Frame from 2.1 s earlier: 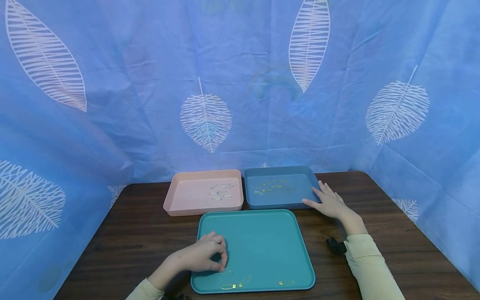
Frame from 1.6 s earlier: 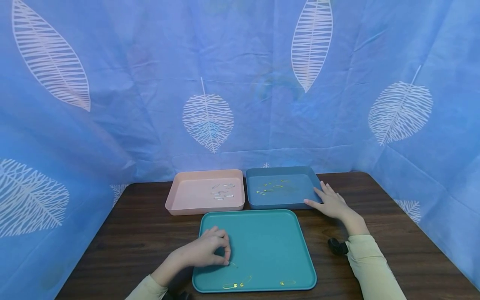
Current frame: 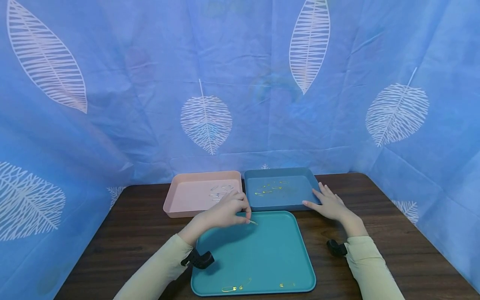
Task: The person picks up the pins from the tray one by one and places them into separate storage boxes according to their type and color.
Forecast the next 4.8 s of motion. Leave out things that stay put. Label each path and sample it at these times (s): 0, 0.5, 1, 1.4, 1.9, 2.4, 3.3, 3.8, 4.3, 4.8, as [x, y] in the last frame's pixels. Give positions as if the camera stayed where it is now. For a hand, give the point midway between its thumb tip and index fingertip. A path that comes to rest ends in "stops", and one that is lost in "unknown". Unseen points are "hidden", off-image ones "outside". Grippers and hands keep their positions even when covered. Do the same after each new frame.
gold safety pin: [253, 223] [265, 206] [272, 194] [277, 186] [284, 182] [288, 183] hidden hidden hidden hidden
left hand: [254, 222] [265, 207] [273, 194] [281, 187] [286, 183] [290, 181] [293, 180] [292, 181] [292, 182] [287, 190]

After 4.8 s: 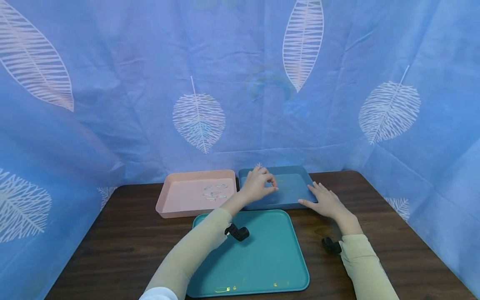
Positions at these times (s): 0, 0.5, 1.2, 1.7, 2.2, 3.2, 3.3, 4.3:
gold safety pin: [223, 289] [223, 289] [223, 289] [223, 289] [223, 289] [226, 288] [227, 286] [251, 238]
left hand: [282, 188] [270, 201] [247, 226] [242, 252] [235, 283] [233, 288] [234, 285] [258, 237]

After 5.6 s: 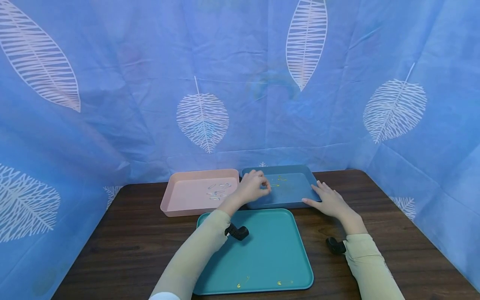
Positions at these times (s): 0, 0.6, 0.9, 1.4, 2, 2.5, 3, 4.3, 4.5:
gold safety pin: [244, 281] [244, 281] [244, 281] [244, 281] [244, 281] [244, 281] [244, 281] [246, 275] [250, 264]
left hand: [275, 191] [278, 190] [275, 190] [270, 197] [262, 216] [254, 236] [252, 263] [250, 274] [253, 262]

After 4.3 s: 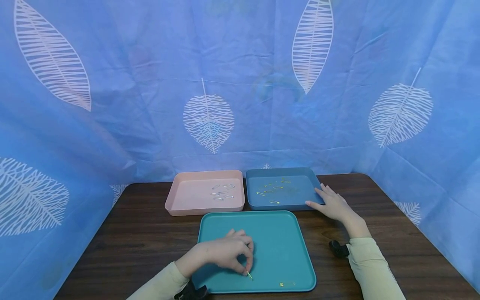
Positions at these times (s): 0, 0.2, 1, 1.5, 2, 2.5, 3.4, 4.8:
gold safety pin: [249, 275] [253, 265] [272, 215] [277, 198] [279, 187] [283, 182] hidden hidden
left hand: [253, 274] [256, 263] [274, 216] [280, 198] [283, 188] [285, 183] [289, 186] [291, 238]

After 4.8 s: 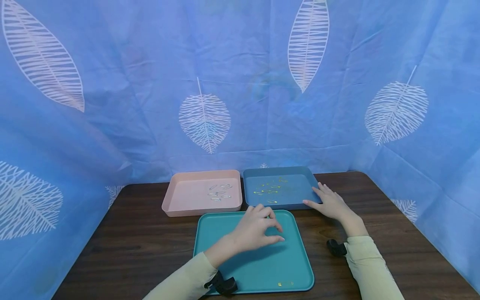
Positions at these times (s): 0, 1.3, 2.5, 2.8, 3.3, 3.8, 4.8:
gold safety pin: [286, 283] [286, 283] [284, 276] [287, 267] [289, 245] [290, 226] [290, 198]
left hand: [288, 237] [288, 284] [283, 275] [285, 266] [288, 243] [290, 225] [291, 199]

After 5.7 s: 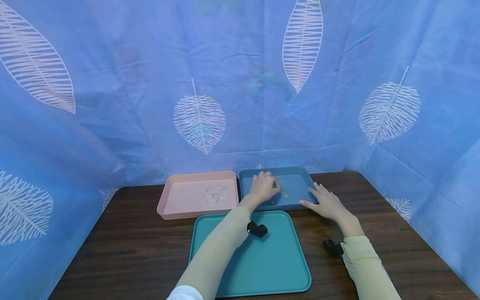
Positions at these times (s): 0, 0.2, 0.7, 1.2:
left hand: [284, 189] [284, 189] [283, 190] [272, 191]

